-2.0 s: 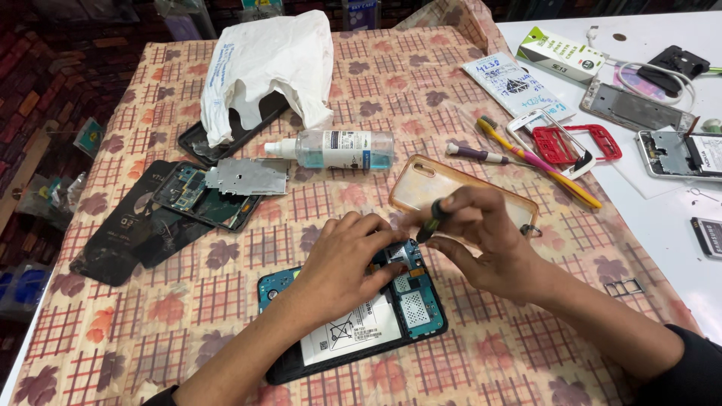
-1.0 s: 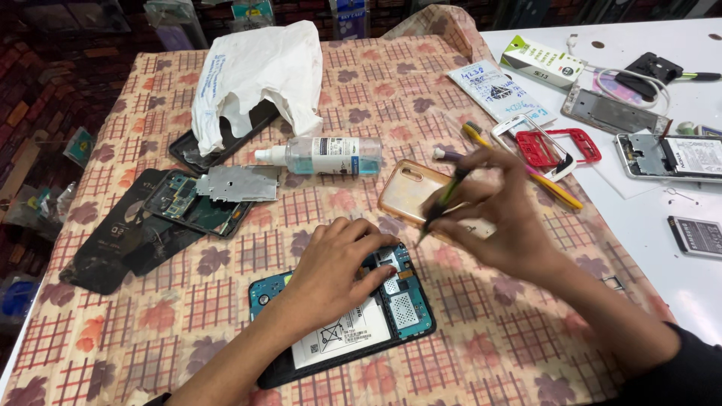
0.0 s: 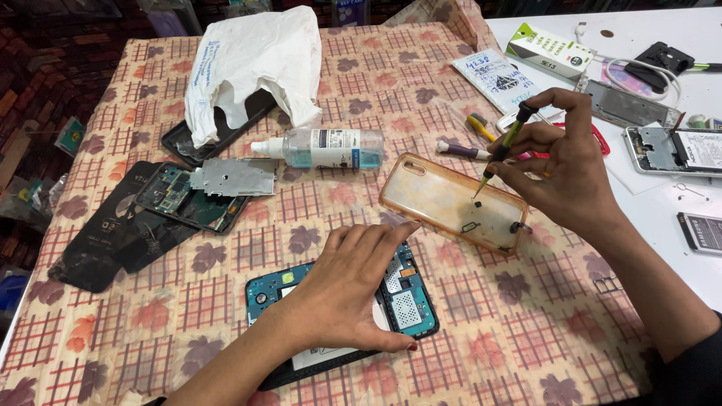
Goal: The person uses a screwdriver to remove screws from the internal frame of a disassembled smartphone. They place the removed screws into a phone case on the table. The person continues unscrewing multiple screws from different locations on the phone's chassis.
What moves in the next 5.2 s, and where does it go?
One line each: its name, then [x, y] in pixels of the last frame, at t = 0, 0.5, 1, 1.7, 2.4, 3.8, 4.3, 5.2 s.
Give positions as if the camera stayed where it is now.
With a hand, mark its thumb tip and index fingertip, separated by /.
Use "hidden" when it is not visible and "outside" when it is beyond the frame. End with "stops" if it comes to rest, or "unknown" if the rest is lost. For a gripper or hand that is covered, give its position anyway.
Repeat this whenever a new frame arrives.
green and black screwdriver: [503, 148] [480, 177] [453, 202] [450, 202] [450, 201] [427, 228] [411, 229] [430, 223]
left hand: [408, 349]/[405, 224] [407, 337]/[397, 236] [407, 336]/[394, 257] [409, 336]/[393, 243] [409, 336]/[393, 243] [404, 336]/[390, 256] [405, 335]/[393, 254] [404, 335]/[392, 248]
right hand: [499, 168]/[534, 109] [477, 198]/[519, 137] [446, 227]/[485, 169] [444, 221]/[489, 167] [443, 222]/[487, 169] [427, 246]/[452, 209] [421, 250]/[438, 218] [417, 245]/[461, 201]

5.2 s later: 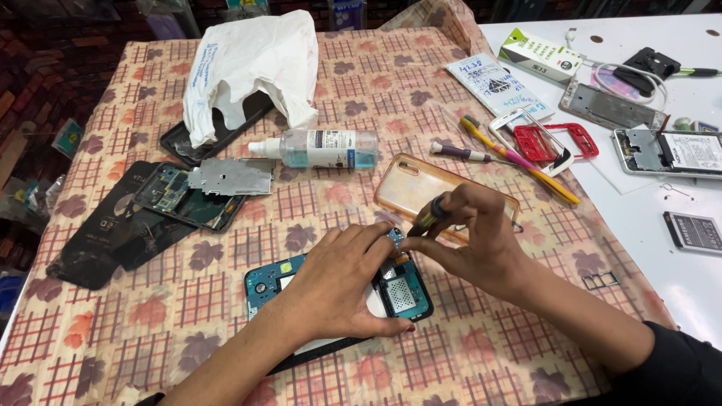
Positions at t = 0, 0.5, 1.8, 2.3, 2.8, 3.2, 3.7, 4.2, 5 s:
green and black screwdriver: [425, 221] [520, 141] [504, 174] [458, 223] [442, 236] [431, 250] [445, 237] stops
opened teal smartphone with white battery: [338, 301] [324, 322] [297, 294] [311, 280] [335, 273] stops
left hand: [401, 332]/[388, 247] [382, 266]/[321, 215] [312, 214]/[291, 193] [349, 295]/[343, 214] [388, 285]/[367, 223] [377, 313]/[394, 251] [385, 330]/[402, 284] stops
right hand: [412, 243]/[455, 199] [510, 163]/[554, 99] [504, 195]/[518, 130] [461, 245]/[480, 178] [437, 266]/[470, 195] [426, 284]/[452, 212] [442, 263]/[474, 197] stops

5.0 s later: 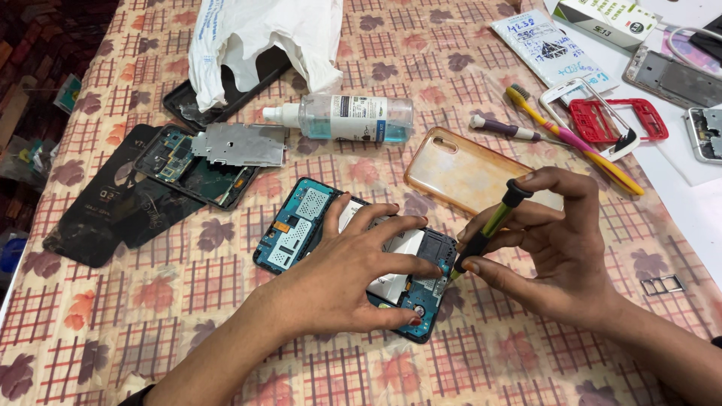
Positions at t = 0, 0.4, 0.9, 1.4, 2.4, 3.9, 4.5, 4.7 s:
green and black screwdriver: [484, 232] [487, 238] [477, 282] [488, 290] [480, 289] [489, 258] [485, 248] [484, 250]
left hand: [411, 326]/[432, 282] [412, 326]/[431, 281] [405, 329]/[431, 277] [409, 327]/[430, 278] [424, 309]/[431, 293] [445, 297]/[434, 276] [426, 290]/[432, 283] [426, 296]/[433, 280]
right hand: [477, 262]/[524, 189] [475, 267]/[522, 201] [489, 307]/[522, 279] [457, 310]/[523, 262] [474, 306]/[520, 274] [491, 278]/[535, 230] [488, 266]/[528, 213] [486, 270]/[520, 218]

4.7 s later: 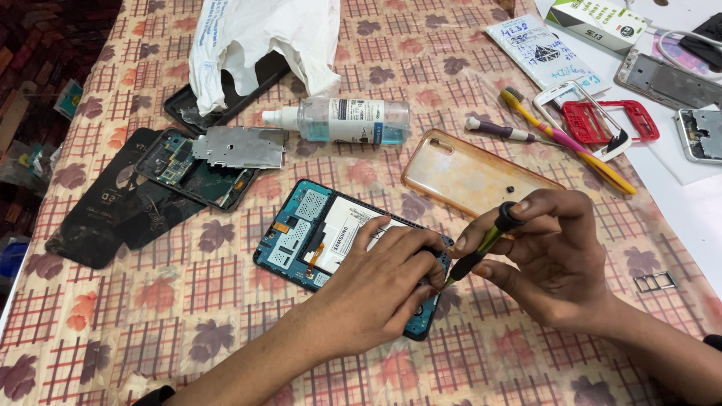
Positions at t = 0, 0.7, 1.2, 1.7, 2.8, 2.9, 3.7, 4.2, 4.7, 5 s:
green and black screwdriver: [481, 248] [475, 264] [500, 228] [523, 198] [466, 215] [471, 235] [461, 195] [491, 150] [443, 184] [436, 189]
opened teal smartphone with white battery: [354, 259] [356, 261] [355, 258] [358, 260] [358, 260] [358, 260] [400, 276] [444, 321] [439, 328] [440, 327]
left hand: [425, 295]/[431, 279] [445, 305]/[436, 268] [430, 296]/[434, 266] [447, 218]/[440, 206] [250, 169]/[234, 181] [254, 174]/[239, 192] [356, 196]/[345, 190] [430, 236]/[432, 219] [398, 220]/[414, 205] [382, 232]/[396, 221]
right hand: [484, 268]/[516, 216] [473, 295]/[509, 244] [497, 254]/[547, 197] [521, 215]/[601, 164] [473, 232]/[464, 200] [474, 241]/[458, 219] [474, 213]/[463, 186] [494, 168]/[480, 163] [445, 188]/[475, 131] [433, 202]/[465, 152]

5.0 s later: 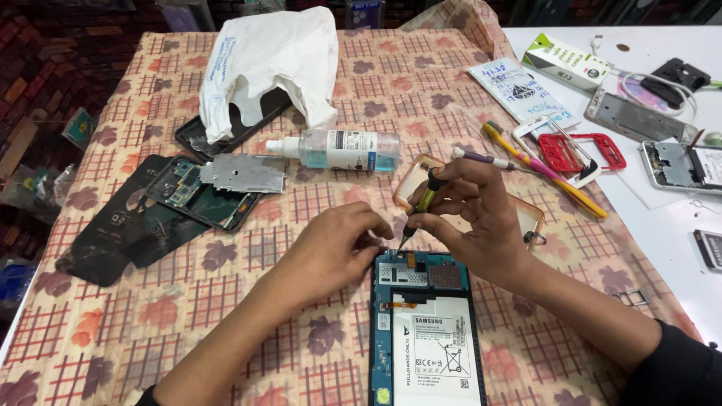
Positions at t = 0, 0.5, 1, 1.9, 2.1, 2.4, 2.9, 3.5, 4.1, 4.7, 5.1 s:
green and black screwdriver: [420, 208] [417, 211] [419, 212] [419, 214] [416, 218] [419, 215] [420, 215] [414, 231] [415, 219] stops
left hand: [372, 248]/[385, 238] [376, 247]/[385, 244] [376, 247]/[385, 244] [378, 248]/[385, 244] [379, 247]/[387, 243] [379, 248]/[386, 243] [378, 248]/[385, 243] [389, 257]/[381, 246] [392, 254]/[383, 239] stops
right hand: [418, 220]/[444, 175] [419, 223]/[448, 180] [421, 223]/[449, 186] [419, 229]/[446, 190] [415, 236]/[439, 197] [420, 229]/[447, 191] [423, 230]/[450, 192] [415, 252]/[436, 212] [421, 233]/[443, 192] [418, 240]/[440, 201] [422, 238]/[443, 192]

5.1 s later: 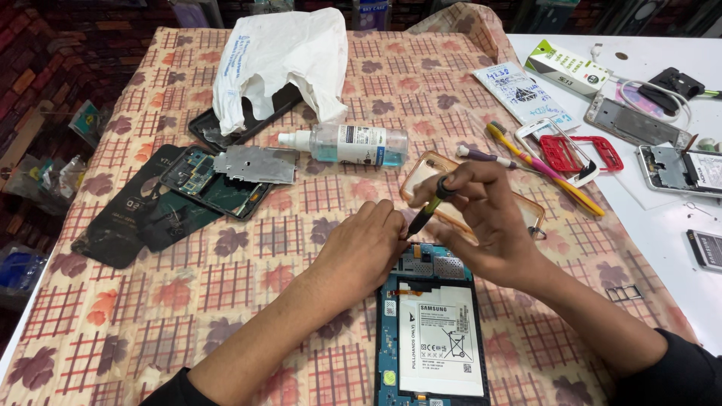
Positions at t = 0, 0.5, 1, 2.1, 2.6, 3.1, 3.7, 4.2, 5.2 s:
green and black screwdriver: [425, 212] [440, 200] [448, 193] [429, 205] [426, 207] [399, 208] [405, 219] [411, 205] [440, 180]
left hand: [405, 249]/[395, 233] [402, 238]/[393, 226] [394, 244]/[397, 232] [372, 229]/[368, 222] [371, 233]/[375, 227] [375, 239]/[382, 236] [382, 248]/[380, 238] [390, 246]/[384, 232] [387, 237]/[373, 224]
right hand: [433, 232]/[456, 187] [443, 215]/[473, 168] [449, 207]/[484, 156] [431, 217]/[463, 175] [429, 218]/[461, 178] [403, 230]/[416, 186] [404, 245]/[422, 196] [414, 221]/[431, 175] [440, 193]/[478, 151]

